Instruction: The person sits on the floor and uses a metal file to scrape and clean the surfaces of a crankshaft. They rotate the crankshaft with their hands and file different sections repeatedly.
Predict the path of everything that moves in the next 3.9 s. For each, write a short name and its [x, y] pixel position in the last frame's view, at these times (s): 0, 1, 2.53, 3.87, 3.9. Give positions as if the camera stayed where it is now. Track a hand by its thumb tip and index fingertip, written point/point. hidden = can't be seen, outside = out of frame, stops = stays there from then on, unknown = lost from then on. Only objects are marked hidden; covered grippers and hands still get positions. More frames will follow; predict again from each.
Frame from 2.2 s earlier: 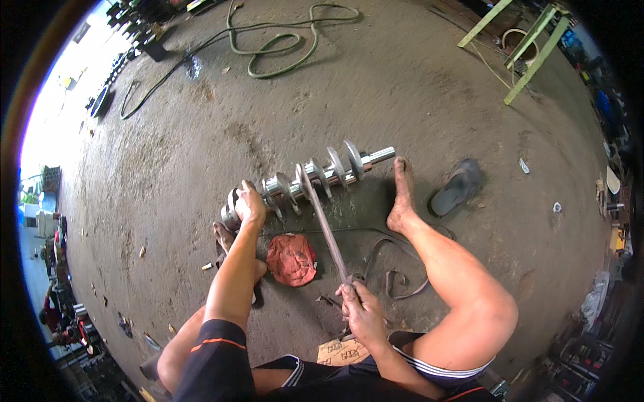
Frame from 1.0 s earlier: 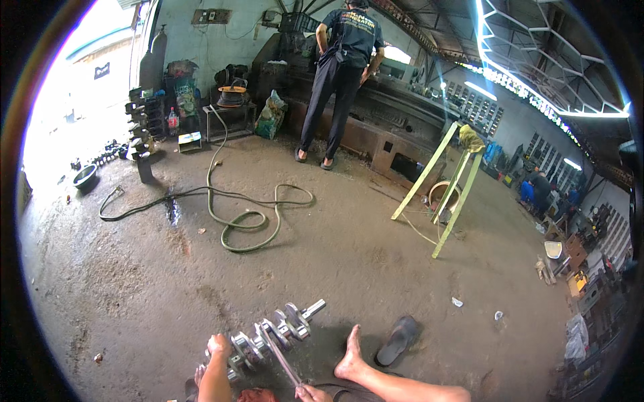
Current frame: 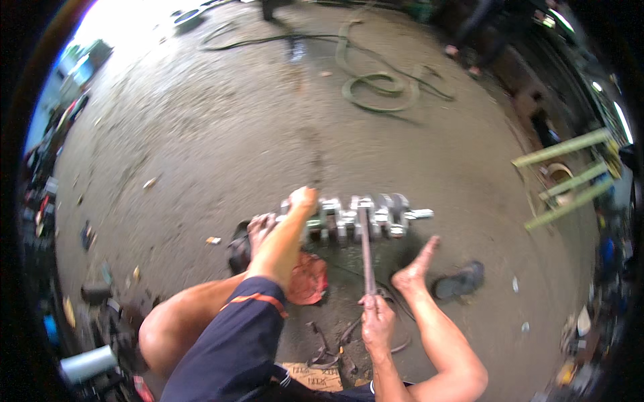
steel crankshaft: [350, 217] [340, 237] [370, 254] stops
long gray-brown abrasive strip: [366, 251] [374, 279] [364, 281] [366, 284] [365, 287]
left hand: [313, 202]/[311, 202] [331, 236]/[329, 222] [357, 280]/[354, 286] [364, 274]/[361, 283] [361, 270]/[359, 280]
right hand: [373, 299]/[366, 305] [392, 308]/[384, 308] [358, 326]/[353, 322] [358, 337]/[356, 331] [358, 342]/[356, 336]

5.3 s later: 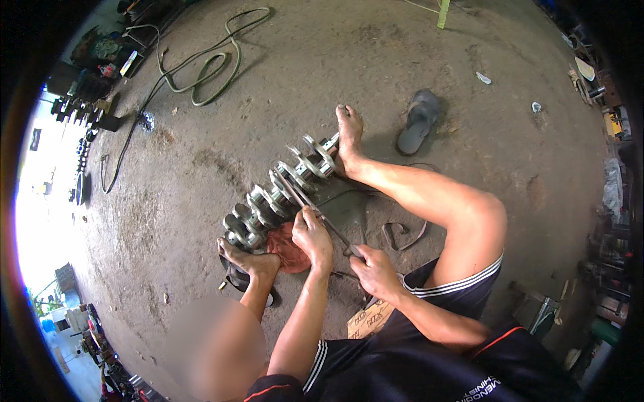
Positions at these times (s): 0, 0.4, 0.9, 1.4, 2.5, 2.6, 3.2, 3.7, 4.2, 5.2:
long gray-brown abrasive strip: [314, 209] [347, 241] [300, 206] [331, 220] [316, 204] [324, 212] [307, 198] [303, 196] [297, 174] [303, 188]
left hand: [303, 207]/[316, 214] [278, 167]/[285, 175] [320, 245]/[333, 253] [302, 206]/[313, 210] [306, 215]/[321, 220] [303, 207]/[317, 213] [250, 172]/[273, 183] [315, 212]/[329, 213] [305, 170]/[300, 164] outside
right hand: [353, 259]/[352, 253] [398, 304]/[394, 297] [312, 215]/[316, 217] [367, 267]/[364, 264] [354, 247]/[351, 243] [364, 256]/[360, 254] [327, 225]/[330, 230] [345, 238]/[347, 230] [320, 237]/[292, 187] [319, 201]/[322, 206]

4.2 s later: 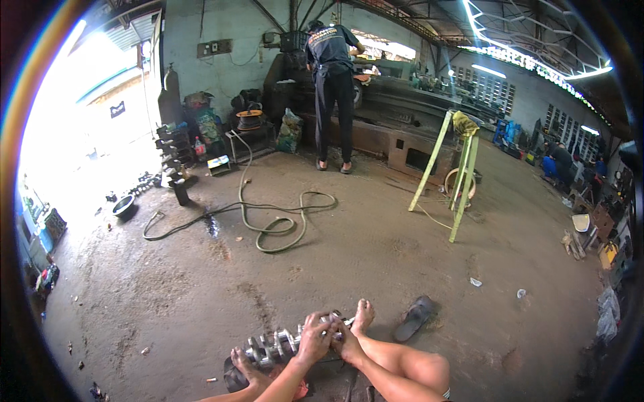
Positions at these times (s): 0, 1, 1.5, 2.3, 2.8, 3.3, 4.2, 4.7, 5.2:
long gray-brown abrasive strip: [333, 327] [323, 342] stops
left hand: [334, 328]/[332, 324] outside outside/[119, 391] outside/[117, 387] outside outside stops
right hand: [341, 355]/[333, 330] [331, 353]/[330, 358] [329, 353]/[329, 359] [328, 354]/[328, 361] [334, 353]/[332, 359] [336, 346]/[335, 350] stops

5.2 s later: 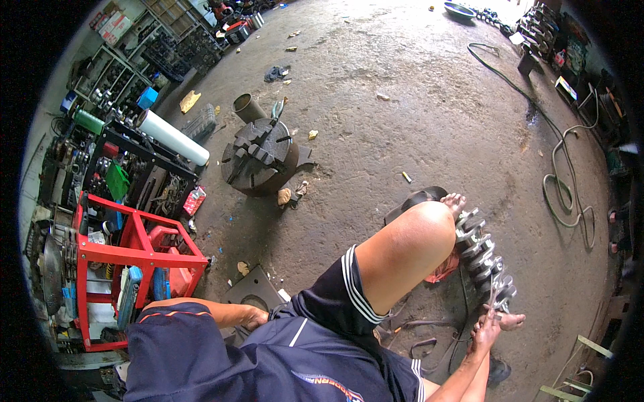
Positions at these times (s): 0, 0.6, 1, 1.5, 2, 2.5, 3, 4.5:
left hand: [276, 328]/[270, 331] [276, 329]/[270, 332] [275, 328]/[269, 331] [274, 327]/[268, 330] [273, 325]/[267, 328] [274, 324]/[268, 326] [293, 215]/[294, 208] [477, 310]/[469, 317]
right hand: [492, 310]/[485, 307] [492, 310]/[484, 308] [491, 311]/[484, 308] [491, 310]/[484, 307] [491, 310]/[483, 306] [491, 310]/[484, 306] [477, 311]/[471, 307] [455, 321]/[449, 315]

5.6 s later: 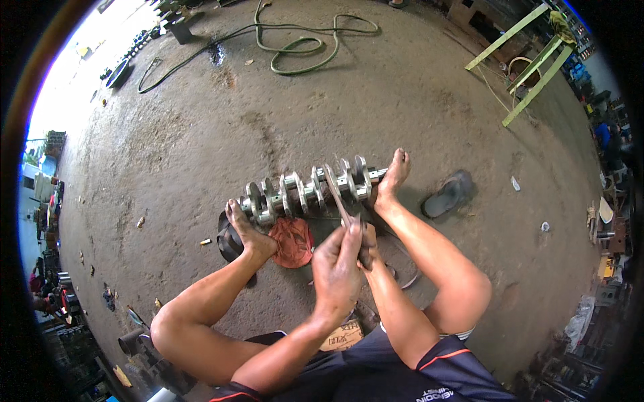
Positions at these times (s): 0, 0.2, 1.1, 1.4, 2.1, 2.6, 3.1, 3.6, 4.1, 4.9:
long gray-brown abrasive strip: [337, 197] [337, 206] [350, 233] [334, 212] [361, 262] [333, 217] [345, 233] [342, 237] [331, 210] [349, 249]
left hand: [354, 226]/[369, 230] [345, 233]/[351, 248] [319, 129]/[327, 143] [352, 238]/[355, 250] [328, 190]/[331, 201] [349, 255]/[353, 266] [336, 221]/[336, 232] [305, 145]/[314, 163] [345, 240]/[348, 255] [310, 126]/[316, 138]
right hand: [346, 221]/[340, 225] [357, 257]/[353, 254] [369, 283]/[367, 281] [346, 243]/[341, 246] [382, 326]/[377, 317] [339, 231]/[336, 224] [363, 288]/[359, 281] [357, 285]/[356, 278] [346, 261]/[347, 255] [370, 319]/[371, 314]

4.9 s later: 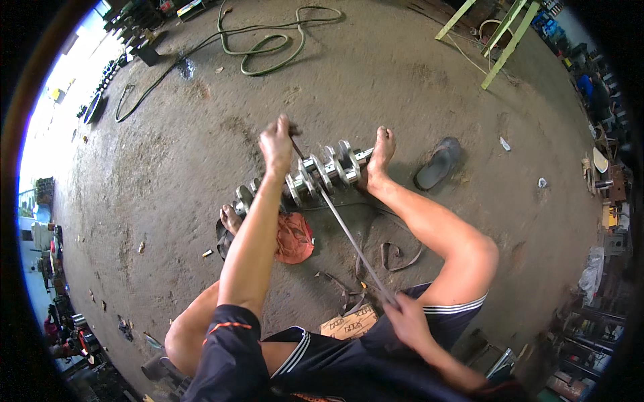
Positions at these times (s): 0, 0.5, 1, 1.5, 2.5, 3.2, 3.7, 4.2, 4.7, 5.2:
long gray-brown abrasive strip: [347, 233] [326, 202] [353, 241] [332, 195] [361, 243] [334, 202] [367, 245] [332, 200] [348, 223] [343, 201]
left hand: [287, 119]/[295, 130] [336, 228]/[340, 236] [313, 187]/[316, 198] [323, 198]/[333, 209] [302, 137]/[308, 148] [340, 209]/[342, 223] [306, 153]/[313, 162] [358, 237]/[361, 251] [330, 200]/[333, 212] [329, 125]/[336, 144]
right hand: [381, 299]/[381, 295] [345, 244]/[343, 242] [387, 307]/[380, 301] [324, 219]/[322, 228] [388, 316]/[385, 309] [358, 258]/[354, 254] [403, 317]/[397, 312] [336, 221]/[335, 220] [378, 282]/[374, 276] [349, 234]/[351, 237]

